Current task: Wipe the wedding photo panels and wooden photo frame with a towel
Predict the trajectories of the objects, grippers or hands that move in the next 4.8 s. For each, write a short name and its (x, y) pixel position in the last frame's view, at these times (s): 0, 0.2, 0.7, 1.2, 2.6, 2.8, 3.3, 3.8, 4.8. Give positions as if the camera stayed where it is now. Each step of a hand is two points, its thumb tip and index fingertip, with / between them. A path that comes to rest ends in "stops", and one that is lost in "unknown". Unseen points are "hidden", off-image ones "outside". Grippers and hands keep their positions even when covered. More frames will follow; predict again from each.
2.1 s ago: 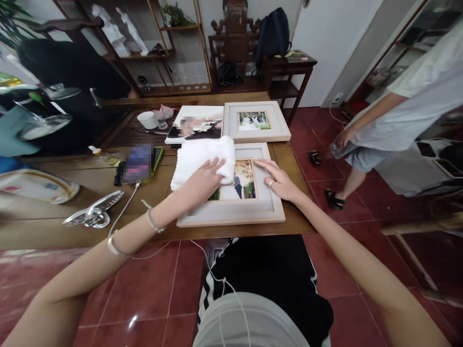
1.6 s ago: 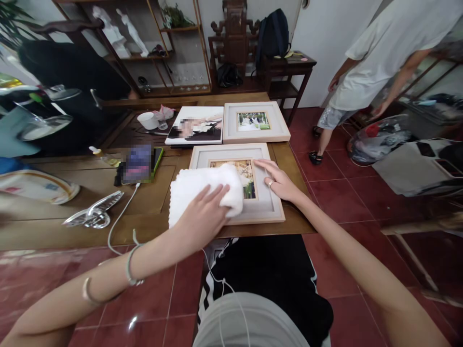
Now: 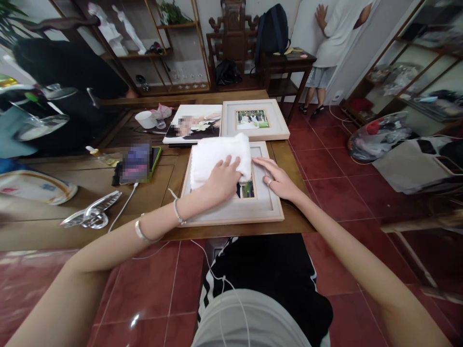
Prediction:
white towel: (221, 161) (220, 193) (220, 156) (234, 155) (245, 130) (239, 142) (184, 144) (183, 152) (184, 146)
left hand: (233, 180)/(237, 177) (234, 217)/(239, 214) (237, 174)/(243, 169) (243, 180)/(249, 177) (247, 150)/(253, 152) (242, 158)/(246, 161) (198, 162)/(203, 169) (189, 171)/(198, 173) (194, 165)/(203, 163)

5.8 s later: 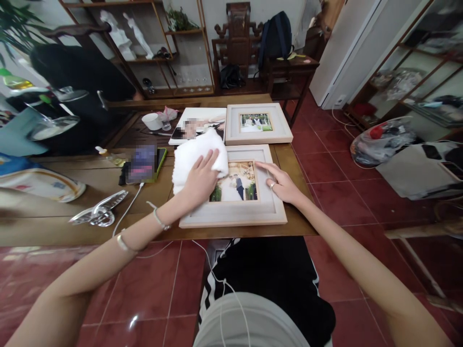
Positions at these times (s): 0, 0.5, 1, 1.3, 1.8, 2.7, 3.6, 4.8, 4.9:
white towel: (200, 160) (195, 193) (201, 170) (206, 154) (212, 211) (217, 198) (233, 182) (231, 219) (228, 210)
left hand: (214, 176)/(218, 175) (206, 214)/(212, 216) (220, 186)/(218, 187) (224, 172)/(221, 173) (227, 239)/(233, 236) (224, 227)/(237, 224) (245, 208)/(253, 203) (240, 243)/(238, 250) (222, 218)/(216, 231)
right hand: (269, 181)/(254, 163) (269, 181)/(254, 164) (269, 181)/(254, 164) (269, 182)/(254, 164) (269, 181)/(254, 164) (268, 182)/(253, 164) (268, 178)/(256, 159) (263, 173)/(255, 159) (262, 175)/(254, 159)

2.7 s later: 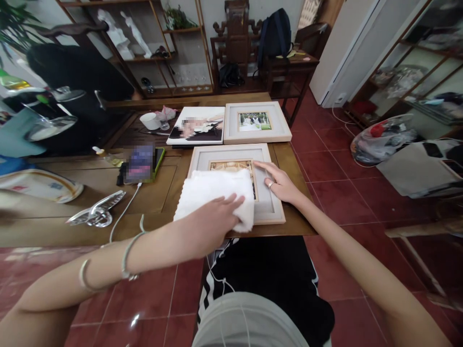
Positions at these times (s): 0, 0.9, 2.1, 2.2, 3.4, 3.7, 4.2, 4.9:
white towel: (216, 198) (232, 181) (229, 218) (226, 210) (193, 175) (190, 193) (182, 133) (180, 212)
left hand: (222, 226)/(235, 224) (243, 208)/(252, 202) (238, 243)/(236, 250) (219, 218)/(213, 231) (206, 195)/(211, 202) (203, 220)/(210, 223) (189, 158)/(201, 155) (178, 242)/(195, 244)
right hand: (267, 181)/(252, 163) (267, 178)/(254, 158) (262, 172)/(254, 158) (260, 174)/(253, 158) (267, 180)/(250, 166) (263, 177)/(248, 165) (261, 178)/(248, 165) (258, 173)/(249, 164)

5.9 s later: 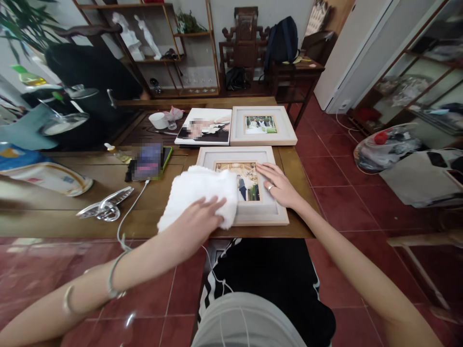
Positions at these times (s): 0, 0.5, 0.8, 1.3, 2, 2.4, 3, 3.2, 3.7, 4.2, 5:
white towel: (199, 197) (202, 161) (205, 160) (209, 193) (220, 204) (225, 176) (238, 146) (221, 149) (235, 172) (209, 213) (197, 167)
left hand: (207, 219)/(217, 222) (211, 177)/(217, 176) (212, 180)/(219, 180) (222, 215)/(231, 211) (235, 233)/(241, 231) (236, 192)/(246, 191) (243, 164)/(248, 167) (232, 166)/(235, 169) (248, 193)/(253, 196) (229, 239)/(233, 242) (202, 188)/(207, 192)

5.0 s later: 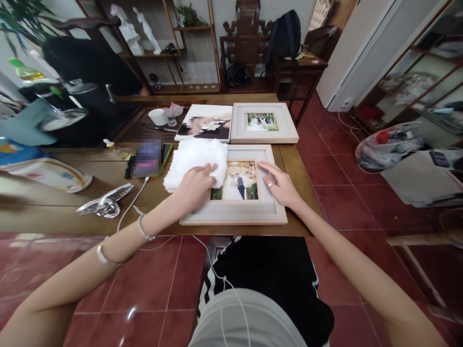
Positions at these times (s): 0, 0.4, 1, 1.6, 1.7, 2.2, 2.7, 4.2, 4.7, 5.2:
white towel: (197, 164) (193, 193) (203, 159) (227, 167) (233, 158) (225, 193) (192, 166) (186, 190) stops
wooden frame with golden-toned wedding photo: (234, 182) (234, 182) (234, 182) (234, 182) (234, 182) (234, 181) (235, 183) hidden hidden (291, 122)
wooden frame with green garden wedding photo: (262, 121) (262, 121) (262, 121) (262, 121) (262, 121) (262, 121) (262, 121) (262, 120) (268, 157) (271, 193)
left hand: (202, 185)/(207, 190) (196, 217)/(208, 216) (214, 174)/(219, 178) (241, 183)/(248, 179) (247, 177)/(253, 173) (220, 202)/(202, 212) (181, 191)/(199, 175) (253, 142)/(261, 137) (259, 188)/(273, 182) (264, 242)/(265, 236)
right hand: (265, 177)/(255, 163) (265, 178)/(255, 163) (266, 179)/(255, 163) (267, 172)/(261, 155) (269, 169)/(267, 151) (264, 174)/(271, 152) (265, 176)/(278, 157) unknown

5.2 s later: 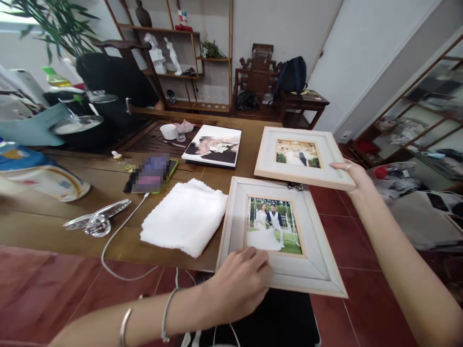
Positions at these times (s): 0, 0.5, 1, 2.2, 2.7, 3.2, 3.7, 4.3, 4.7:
white towel: (184, 216) (184, 216) (184, 216) (189, 207) (185, 206) (160, 176) (200, 192) (201, 189) (199, 188)
wooden frame with golden-toned wedding photo: (298, 155) (278, 153) (268, 150) stops
wooden frame with green garden wedding photo: (275, 227) (274, 225) (270, 217) (270, 215) (268, 212) (264, 212) (245, 213) (244, 208) (244, 208)
left hand: (264, 287)/(265, 279) (264, 288)/(261, 269) (263, 272)/(262, 258) (170, 203)/(159, 192) (183, 243)/(181, 249) (152, 179)/(143, 176) (204, 210)/(215, 209) (213, 206)/(219, 209) (211, 198)/(218, 196)
right hand: (332, 164)/(330, 160) (300, 160)/(302, 154) (291, 158)/(293, 151) (281, 197)/(274, 184) (312, 217)/(314, 201) (296, 211)/(299, 192) (282, 218)/(276, 201) (281, 216)/(269, 198) (280, 215)/(270, 194)

